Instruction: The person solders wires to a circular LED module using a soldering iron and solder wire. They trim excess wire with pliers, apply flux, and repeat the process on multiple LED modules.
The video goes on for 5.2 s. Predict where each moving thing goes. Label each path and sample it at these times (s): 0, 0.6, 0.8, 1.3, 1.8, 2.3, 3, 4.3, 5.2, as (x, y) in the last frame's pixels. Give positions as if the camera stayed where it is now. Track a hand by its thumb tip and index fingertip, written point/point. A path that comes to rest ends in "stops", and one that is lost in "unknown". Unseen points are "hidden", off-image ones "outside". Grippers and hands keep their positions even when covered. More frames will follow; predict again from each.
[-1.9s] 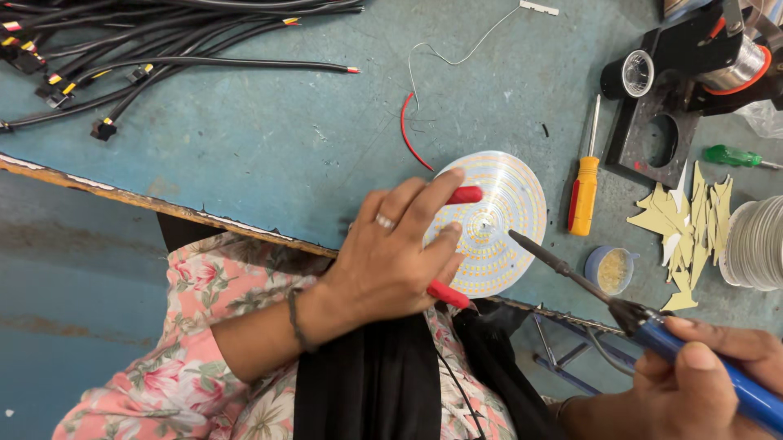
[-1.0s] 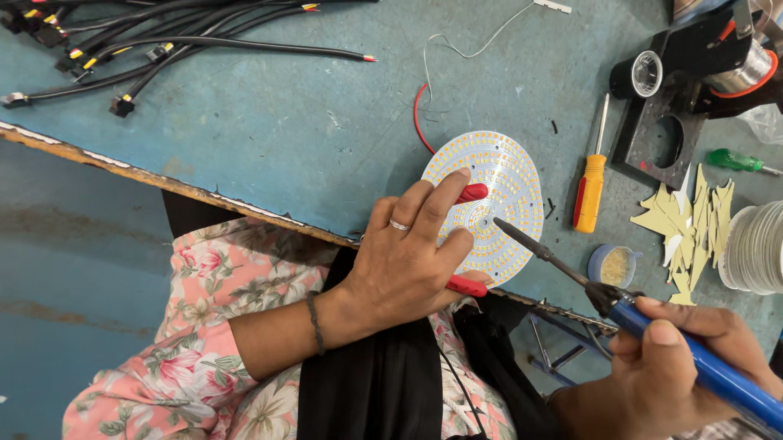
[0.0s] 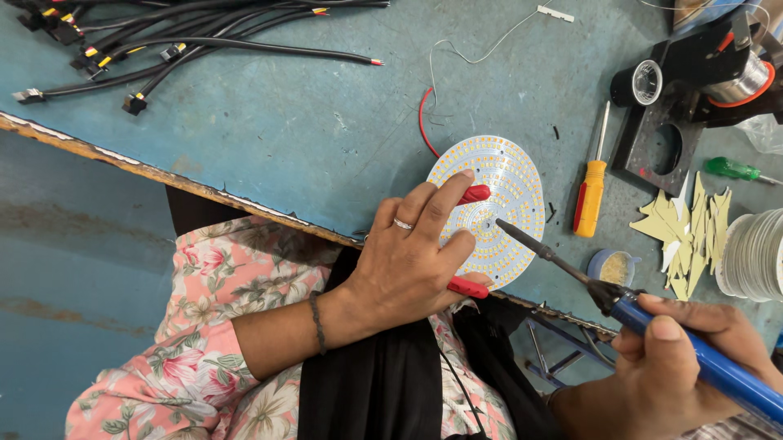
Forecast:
blue soldering iron: (639, 315) (641, 325) (643, 324) (649, 322) outside outside outside stops
red-handled cutting pliers: (440, 237) (421, 206) (421, 202) (421, 203) (333, 162) (328, 185) (751, 279) (570, 243) (560, 237)
left hand: (487, 285)/(454, 243) (459, 272)/(471, 221) (456, 267)/(472, 220) (461, 265)/(475, 217) (397, 192)/(396, 132) (383, 202)/(383, 132) (674, 366)/outside (476, 282)/(487, 212) (477, 285)/(489, 214)
right hand: (675, 319)/(704, 318) (668, 331)/(693, 329) (668, 330)/(673, 336) (677, 345)/(663, 350) outside outside/(780, 162) (657, 305)/outside (582, 262)/(556, 213) (589, 252)/(546, 208)

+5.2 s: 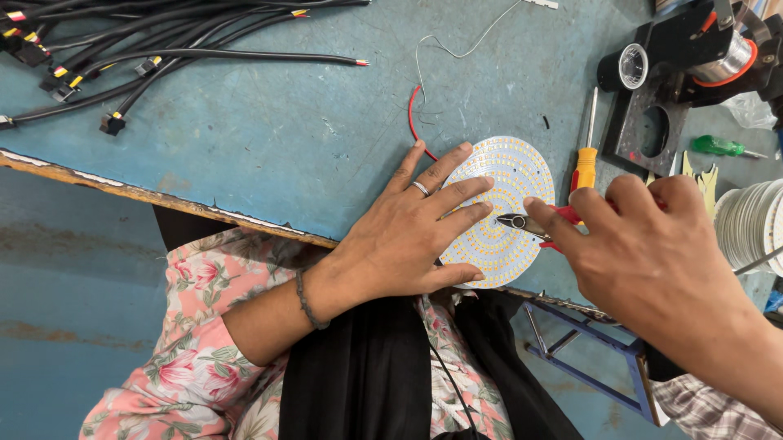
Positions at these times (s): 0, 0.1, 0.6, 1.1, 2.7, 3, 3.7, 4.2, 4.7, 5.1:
red-handled cutting pliers: (557, 227) (555, 227) (554, 226) (555, 227) (615, 296) (598, 319) hidden hidden (613, 350) (584, 323)
round LED board: (493, 214) (493, 214) (493, 214) (493, 214) outside outside outside outside hidden hidden
green-handled wire stripper: hidden hidden hidden hidden hidden hidden outside outside (371, 2) (370, 9)
left hand: (477, 281)/(484, 209) (476, 281)/(483, 208) (477, 279)/(485, 208) (476, 279)/(485, 208) outside outside outside outside (401, 62)/(385, 31) (561, 69)/(560, 32)
right hand: (586, 240)/(541, 200) (588, 241)/(541, 197) (585, 237)/(543, 195) (588, 248)/(542, 196) (579, 301)/(623, 264) (564, 320)/(605, 281) (579, 285)/(621, 252) (574, 318)/(625, 290) (566, 344)/(628, 318) (546, 320)/(592, 277)

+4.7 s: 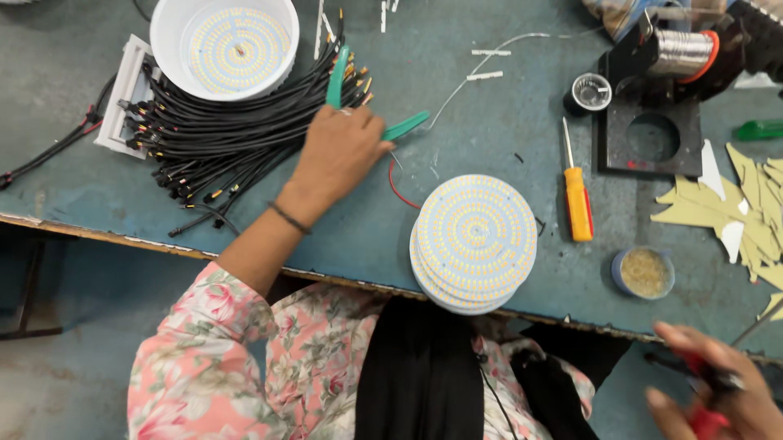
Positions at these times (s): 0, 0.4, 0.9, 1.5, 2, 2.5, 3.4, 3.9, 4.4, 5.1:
red-handled cutting pliers: (710, 394) (597, 340) (616, 323) (533, 147) (490, 140) stops
short red wire: (394, 188) (394, 188) (394, 188) (394, 188) (394, 188) (372, 186) (329, 183) (354, 191) stops
left hand: (395, 148)/(377, 132) (501, 117)/(495, 92) (543, 166)/(542, 128) (509, 314)/(515, 242) (386, 228)/(382, 216) (388, 187)/(374, 181) (388, 192)/(395, 165) (411, 216)/(413, 203) (330, 193)/(325, 181) (184, 172)/(170, 160)
right hand: (650, 392)/(708, 347) (565, 343)/(587, 287) (573, 335)/(607, 275) (519, 178)/(515, 119) (503, 149)/(511, 112) (581, 238)/(607, 195) (617, 233)/(620, 225) outside (703, 301)/(722, 290) (645, 239)/(655, 227)

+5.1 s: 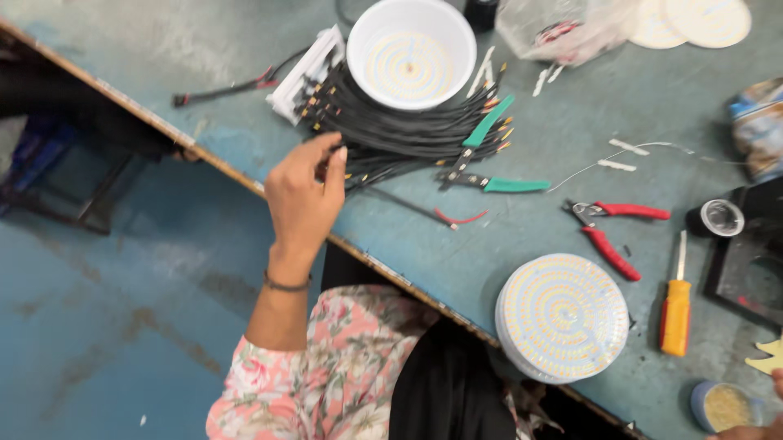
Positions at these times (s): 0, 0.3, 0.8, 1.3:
left hand: (340, 150)/(334, 137) (377, 162)/(371, 147) (428, 333)/(404, 330) (429, 350)/(429, 336)
right hand: (713, 378)/(727, 370) (721, 394)/(743, 383) outside outside/(563, 435)

